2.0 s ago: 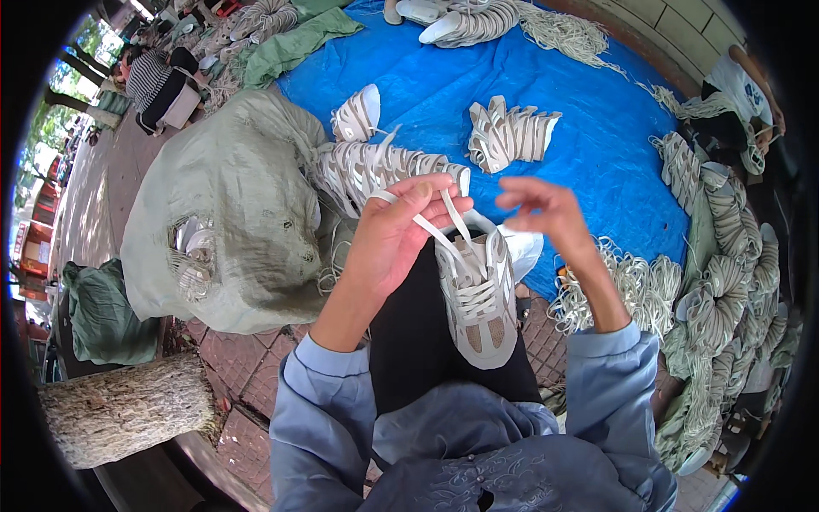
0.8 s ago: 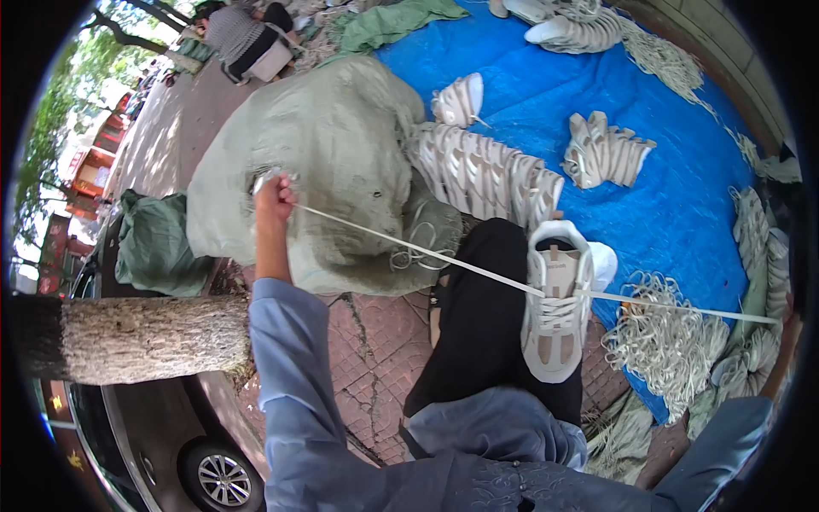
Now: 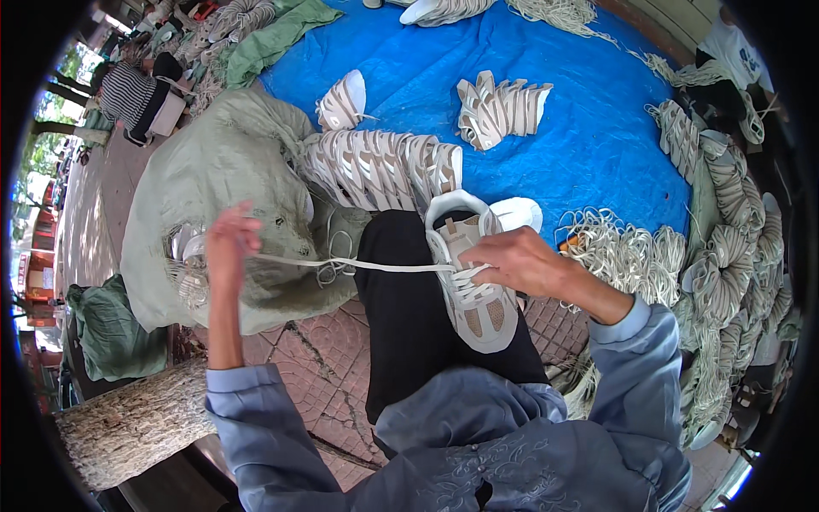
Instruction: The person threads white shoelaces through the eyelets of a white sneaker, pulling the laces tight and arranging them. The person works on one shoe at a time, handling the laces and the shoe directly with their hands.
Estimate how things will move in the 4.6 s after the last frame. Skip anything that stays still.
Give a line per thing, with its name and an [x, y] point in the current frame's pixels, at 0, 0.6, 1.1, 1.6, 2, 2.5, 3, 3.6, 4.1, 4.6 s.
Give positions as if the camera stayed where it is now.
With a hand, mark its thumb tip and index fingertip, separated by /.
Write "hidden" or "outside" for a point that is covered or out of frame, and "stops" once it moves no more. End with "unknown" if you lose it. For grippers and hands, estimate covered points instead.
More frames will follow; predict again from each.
white shoelace: [461, 275] [463, 274] [471, 277] [473, 277] [470, 282] [479, 281] [474, 282] stops
left hand: [238, 211]/[251, 205] [455, 276]/[462, 272] [455, 235]/[458, 228] [467, 229]/[471, 221] [468, 241]/[472, 235] [476, 234]/[483, 228] [465, 241]/[471, 235] [469, 235]/[474, 231] [459, 237]/[465, 230] [459, 240]/[468, 230]
right hand: [480, 281]/[472, 261] [467, 300]/[465, 291] [480, 260]/[479, 254] [496, 261]/[497, 261] [490, 270]/[491, 267] [498, 260]/[499, 259] [490, 264]/[493, 262] [492, 258]/[493, 257] [488, 258]/[488, 256] [481, 260]/[480, 259]

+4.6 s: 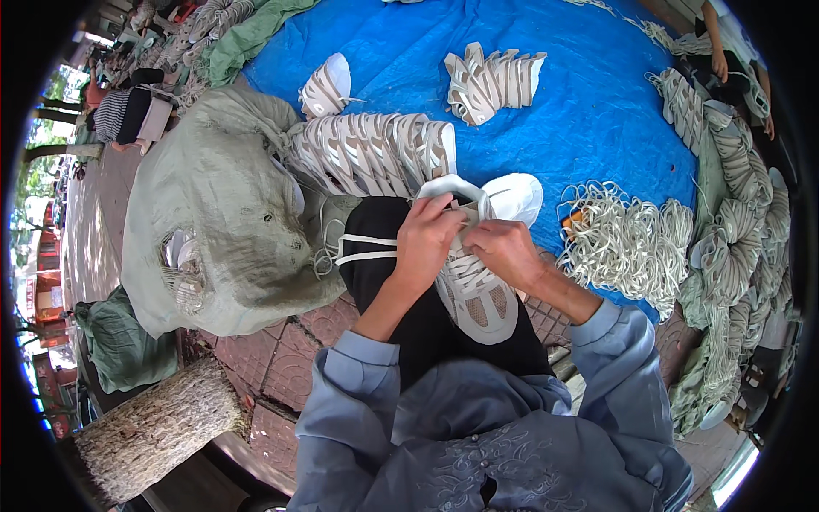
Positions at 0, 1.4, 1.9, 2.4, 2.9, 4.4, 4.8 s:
white shoelace: [466, 266] [460, 274] [457, 276] [464, 274] [466, 273] [447, 269] [470, 265]
left hand: [451, 225]/[459, 215] [437, 257]/[441, 253] [434, 259]/[440, 251] [449, 256]/[454, 249] [452, 269]/[456, 252] [482, 293]/[483, 272] [448, 258]/[459, 243]
right hand: [475, 245]/[474, 245] [465, 258]/[469, 253] [467, 263]/[467, 256] [471, 271]/[471, 260] [465, 254]/[463, 245] [480, 251]/[477, 240] [473, 242]/[471, 235]

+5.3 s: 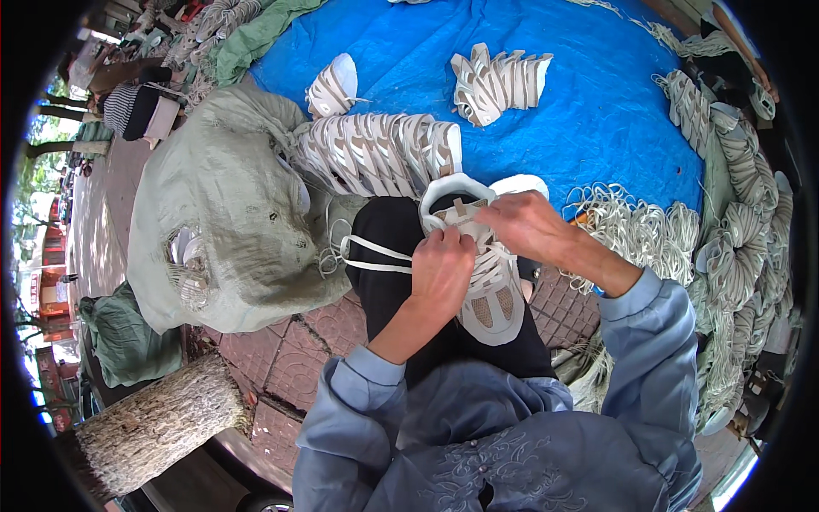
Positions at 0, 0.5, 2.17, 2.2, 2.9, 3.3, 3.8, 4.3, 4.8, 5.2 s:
white shoelace: [485, 264] [490, 263] [487, 254] [488, 254] [481, 262] [479, 261] [478, 263] [472, 264] [468, 260] [465, 262]
left hand: [460, 255]/[460, 249] [462, 248]/[462, 242] [477, 246]/[475, 249] [475, 244]/[474, 249] [471, 259]/[464, 236] [463, 238]/[461, 257] [438, 234]/[444, 254] [435, 254]/[425, 252] [343, 227]/[333, 226] [313, 225]/[310, 221]
right hand: [498, 225]/[489, 221] [511, 217]/[494, 213] [524, 243]/[514, 224] [520, 247]/[509, 227] [489, 251]/[493, 246] [494, 235]/[484, 235] [464, 249]/[451, 241] [499, 245]/[497, 243] [486, 251]/[486, 246] [489, 238]/[487, 234]

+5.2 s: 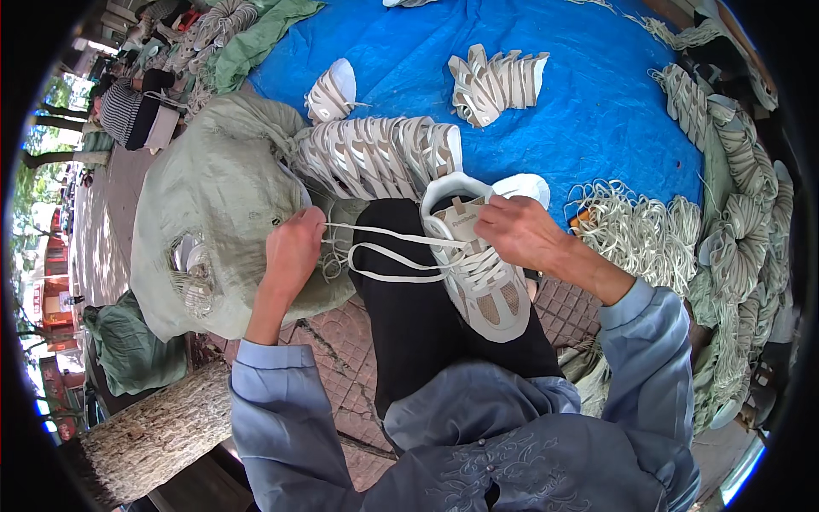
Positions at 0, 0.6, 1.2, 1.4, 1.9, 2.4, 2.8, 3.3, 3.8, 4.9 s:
white shoelace: [471, 261] [480, 256] [479, 258] [482, 259] [480, 260] [491, 257] [476, 274] [480, 267] [477, 270] [483, 265]
left hand: [319, 227]/[316, 224] [420, 254]/[416, 236] [451, 275]/[448, 265] [464, 258]/[462, 251] [435, 249]/[446, 224] [460, 254]/[458, 253] [450, 267]/[451, 265] [456, 264]/[458, 251] [456, 268]/[453, 254] [467, 252]/[471, 259]
right hand: [494, 237]/[492, 233] [596, 155]/[592, 150] [629, 137]/[623, 132] [675, 120]/[673, 116] [696, 120]/[695, 121] [599, 162]/[592, 152] [467, 251]/[459, 250] [480, 237]/[468, 233] [475, 258]/[457, 246] [487, 239]/[481, 226]

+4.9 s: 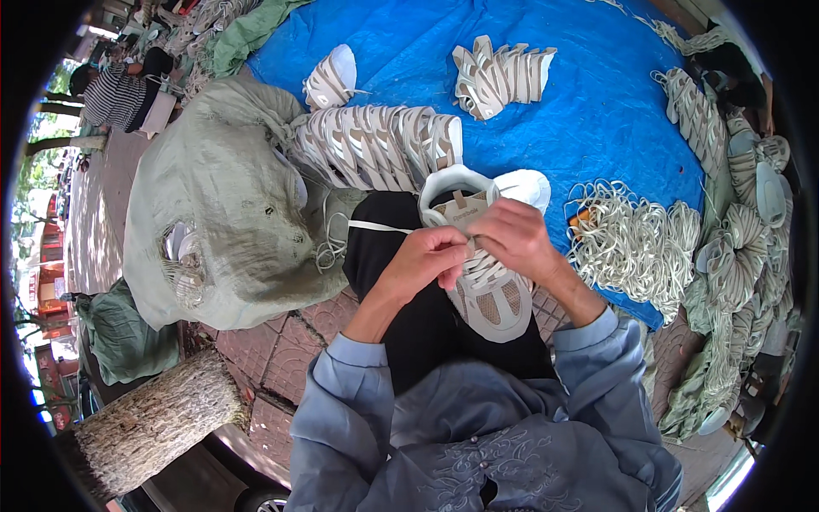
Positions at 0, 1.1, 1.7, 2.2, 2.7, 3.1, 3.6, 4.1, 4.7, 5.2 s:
white shoelace: [480, 265] [479, 269] [488, 250] [492, 249] [486, 248] [482, 253] [482, 253] [480, 251] [476, 262] [475, 266]
left hand: [464, 250]/[468, 258] [465, 260]/[470, 262] [460, 251]/[468, 247] [470, 242]/[474, 241] [458, 241]/[462, 231] [437, 245]/[448, 235] [458, 236]/[459, 221] [163, 257]/[166, 247] [164, 312]/[165, 308] [244, 240]/[247, 235]
right hand: [485, 237]/[480, 224] [485, 247]/[489, 243] [518, 230]/[519, 225] [535, 224]/[538, 224] [552, 192]/[550, 190] [559, 181]/[564, 184] [587, 162]/[575, 145] [710, 150]/[705, 141] [644, 148]/[640, 138] [513, 207]/[507, 203]

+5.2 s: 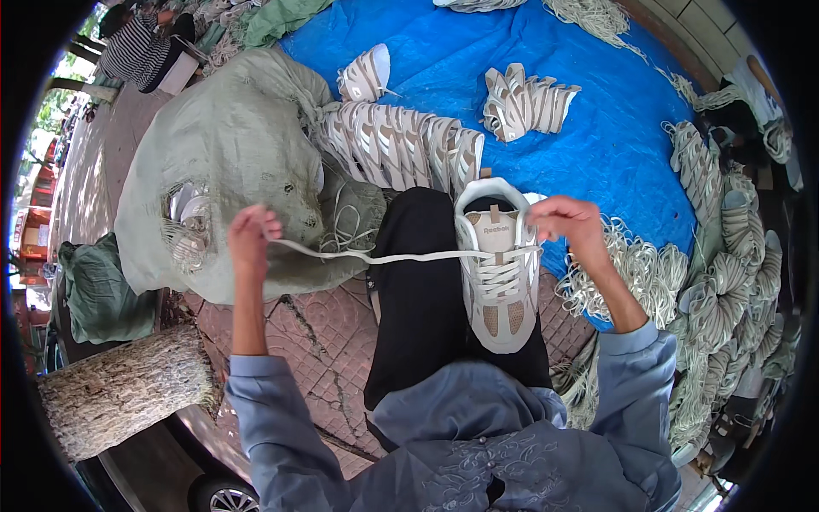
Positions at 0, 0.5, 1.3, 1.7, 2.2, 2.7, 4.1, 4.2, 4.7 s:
left hand: [260, 210]/[264, 206] [460, 256]/[463, 255] [469, 256]/[461, 259] [465, 260]/[467, 259] [488, 241]/[490, 241] [498, 251]/[492, 256] [263, 159]/[266, 153] [273, 168]/[277, 164] [464, 271]/[462, 260]
right hand: [539, 221]/[534, 217] [492, 271]/[485, 254] [519, 256]/[519, 251] [519, 257]/[525, 257] [517, 255]/[517, 249] [517, 254]/[519, 251] [598, 152]/[593, 157] [624, 154]/[617, 157] [515, 240]/[508, 224]

